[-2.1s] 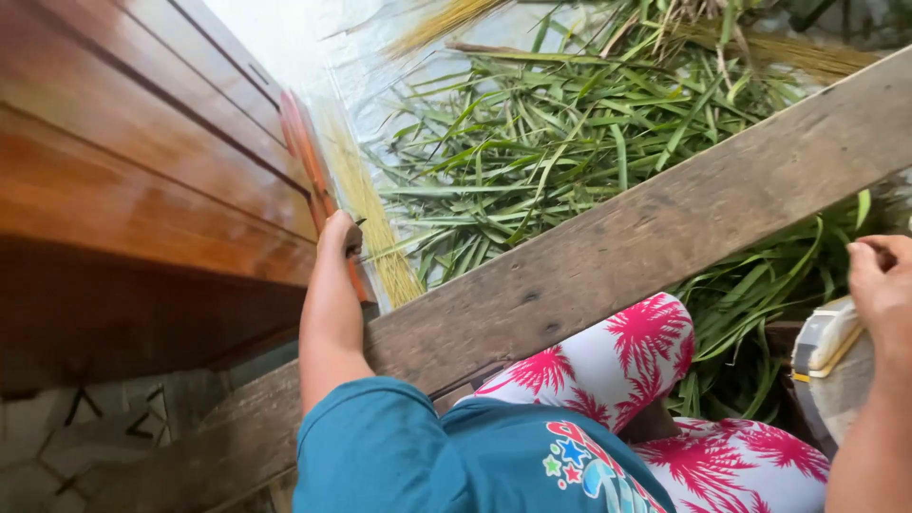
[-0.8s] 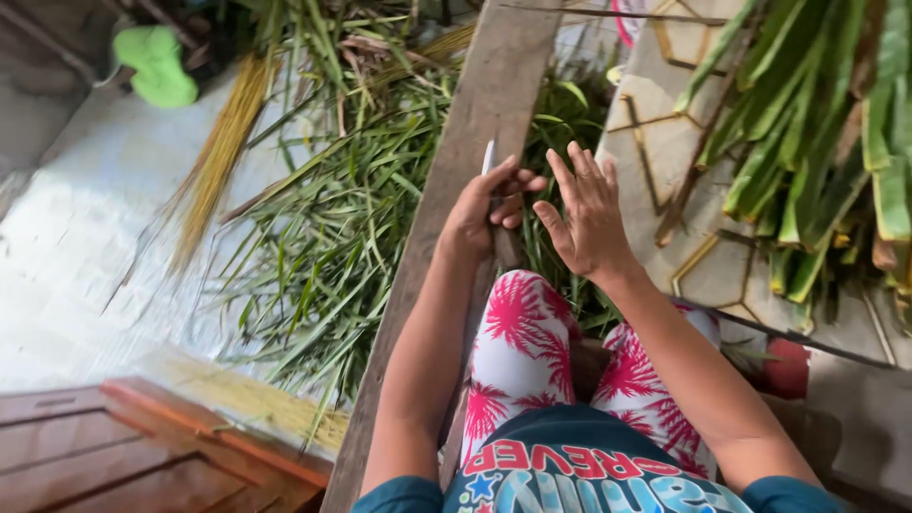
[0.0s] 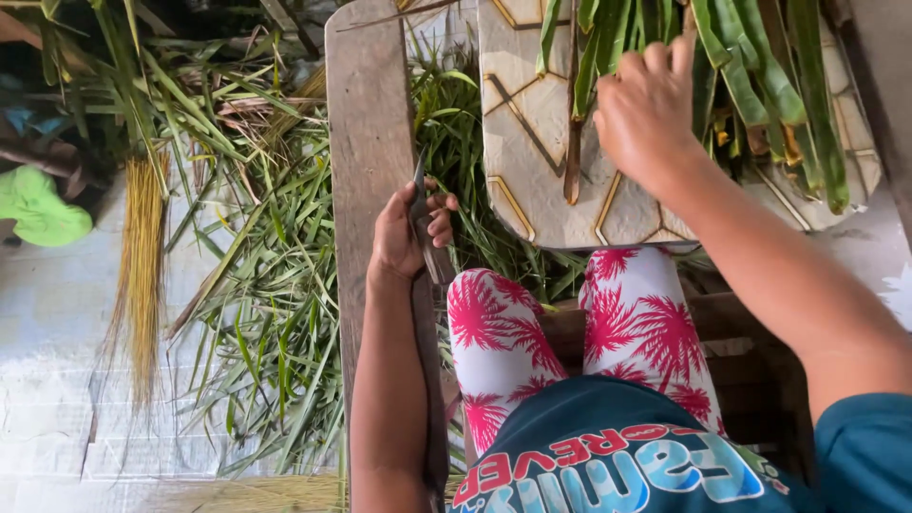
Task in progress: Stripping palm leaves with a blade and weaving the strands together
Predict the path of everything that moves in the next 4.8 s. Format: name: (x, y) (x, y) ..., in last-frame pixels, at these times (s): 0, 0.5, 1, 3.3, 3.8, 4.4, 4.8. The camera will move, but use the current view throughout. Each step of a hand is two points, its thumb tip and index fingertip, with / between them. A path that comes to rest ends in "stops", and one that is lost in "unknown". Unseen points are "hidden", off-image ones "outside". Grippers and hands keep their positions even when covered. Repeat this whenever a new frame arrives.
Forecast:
small knife with dark handle: (426, 219) (425, 220) (424, 215) (422, 221) (425, 223) (424, 242) (425, 231)
long green palm leaf: hidden hidden hidden hidden hidden (451, 101) (309, 169)
left hand: (415, 184)/(433, 188) (420, 184)/(437, 193) (419, 182)/(437, 191) (421, 189)/(438, 193) (424, 190)/(441, 192) (424, 201)/(452, 183) (415, 192)/(425, 191)
right hand: (596, 115)/(608, 104) (632, 94)/(622, 85) (619, 55)/(630, 63) unknown

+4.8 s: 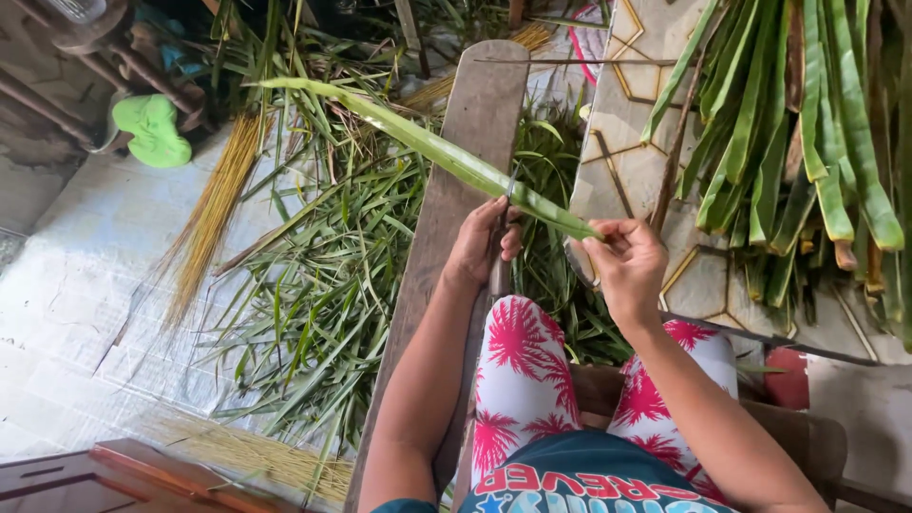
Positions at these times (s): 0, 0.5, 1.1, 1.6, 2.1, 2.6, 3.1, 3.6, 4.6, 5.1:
small knife with dark handle: (503, 237) (502, 230) (498, 235) (496, 223) (485, 206) (479, 215) (472, 220) (494, 271) (517, 252) (517, 252)
long green palm leaf: (435, 148) (427, 121) (471, 99) (460, 51) (433, 124) (450, 121) (387, 133) (381, 143) (365, 158) (374, 164)
left hand: (507, 200)/(515, 202) (508, 198)/(512, 203) (505, 201)/(513, 200) (509, 193)/(515, 194) (487, 181)/(492, 177) (481, 173)/(488, 177) (474, 189)/(484, 193) (499, 244)/(505, 232) (517, 223)/(523, 229) (516, 220)/(529, 213)
right hand: (591, 236)/(605, 230) (574, 255)/(576, 252) (546, 264)/(544, 265) (549, 263)/(540, 269) (543, 253)/(540, 232) (521, 224)/(516, 220) (530, 209)/(526, 200) (529, 205)/(522, 196) (520, 220)/(519, 213) (531, 211)/(535, 201)

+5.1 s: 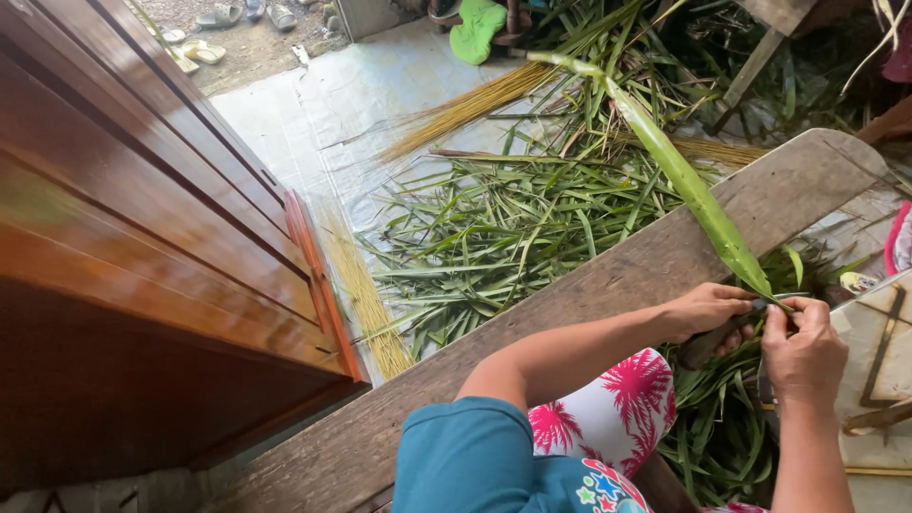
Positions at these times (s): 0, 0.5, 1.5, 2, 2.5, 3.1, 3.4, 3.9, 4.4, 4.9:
small knife with dark handle: (724, 328) (726, 323) (723, 326) (717, 312) (710, 314) (706, 315) (699, 311) (694, 300) stops
long green palm leaf: (673, 164) (672, 162) (668, 157) (679, 153) (700, 174) (745, 185) (757, 202) (758, 256) (747, 301) (748, 296)
left hand: (752, 303)/(770, 307) (750, 311)/(772, 306) (747, 309)/(766, 298) (746, 302)/(765, 297) (743, 308)/(756, 313) (741, 309)/(759, 310) (738, 302)/(747, 308) (728, 288)/(741, 285) (723, 281)/(736, 277) (721, 276)/(735, 279)
right hand: (777, 307)/(791, 302) (778, 310)/(793, 305) (777, 314)/(783, 316) (778, 311)/(786, 329) (755, 318)/(778, 331) (758, 337)/(772, 359) (757, 363)/(770, 382) (743, 432)/(754, 456) outside (786, 508)/outside

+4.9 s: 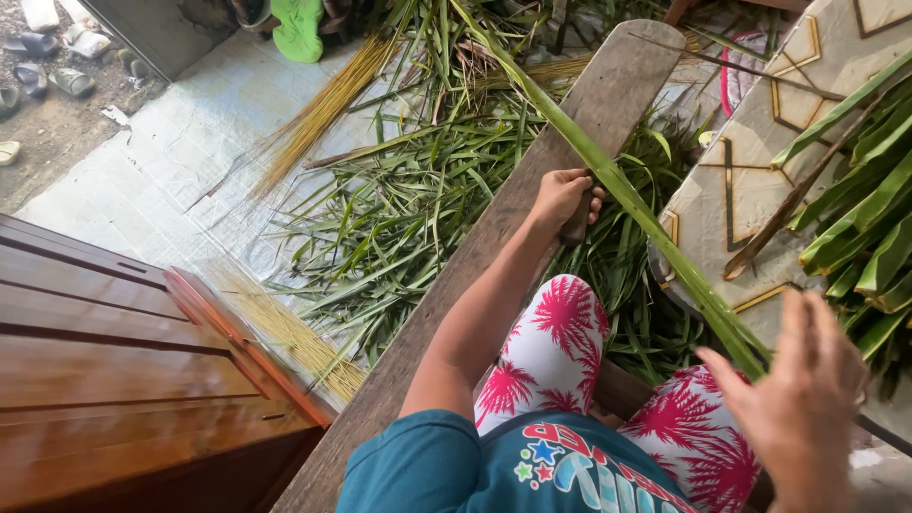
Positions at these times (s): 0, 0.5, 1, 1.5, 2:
long green palm leaf: (620, 188) (619, 184) (631, 193) (643, 222) (662, 252)
right hand: (701, 357)/(786, 288) (623, 214)/(656, 178) (628, 209)/(636, 203) (643, 240)/(646, 249) (681, 314)/(701, 308)

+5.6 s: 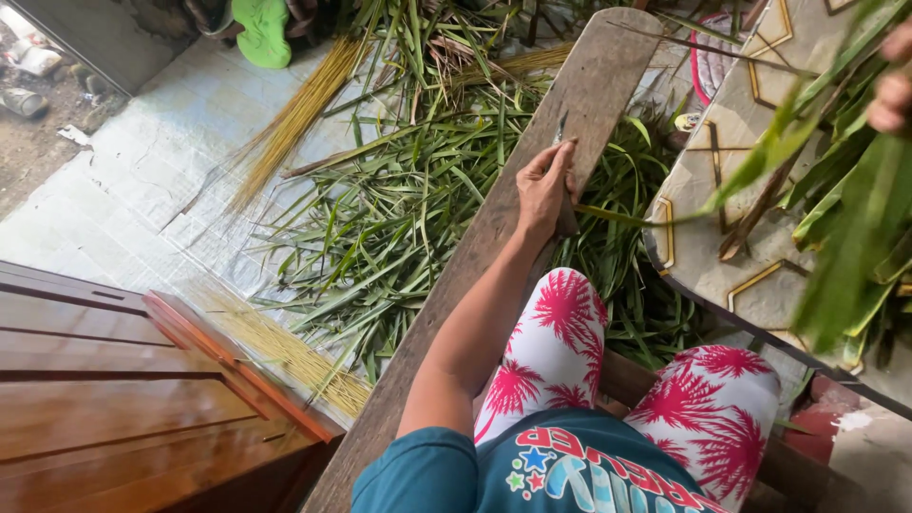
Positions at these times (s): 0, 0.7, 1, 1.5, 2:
small knife with dark handle: (561, 178) (599, 217) (597, 205) (584, 184) (577, 178)
long green palm leaf: (848, 214) (642, 130) (637, 131) (671, 140) (632, 141)
thin yellow palm midrib strand: hidden (645, 17) (635, 41) (611, 48) (593, 37)
left hand: (568, 147)/(573, 138) (627, 174)/(630, 165) (626, 173)/(621, 169) (606, 168)/(602, 167) (598, 160)/(595, 162)
right hand: (874, 59)/(838, 42) (631, 79)/(636, 74) (621, 89)/(634, 98) (664, 96)/(681, 106) (627, 182)/(629, 163)

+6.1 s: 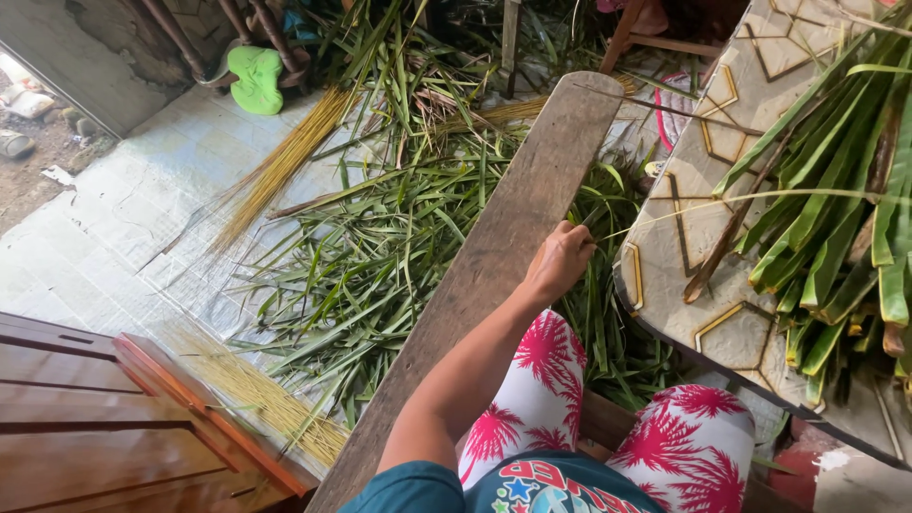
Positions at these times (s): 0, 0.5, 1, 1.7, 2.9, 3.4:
small knife with dark handle: hidden (580, 244) (573, 233) (565, 231) (573, 230) (558, 227)
thin yellow palm midrib strand: (777, 194) (770, 171) (762, 163) (684, 132) hidden (645, 239)
left hand: (594, 248)/(590, 242) (595, 244)/(593, 238) (596, 236)/(596, 231) (592, 232)/(589, 226) (602, 235)/(598, 231) (581, 220)/(577, 211)

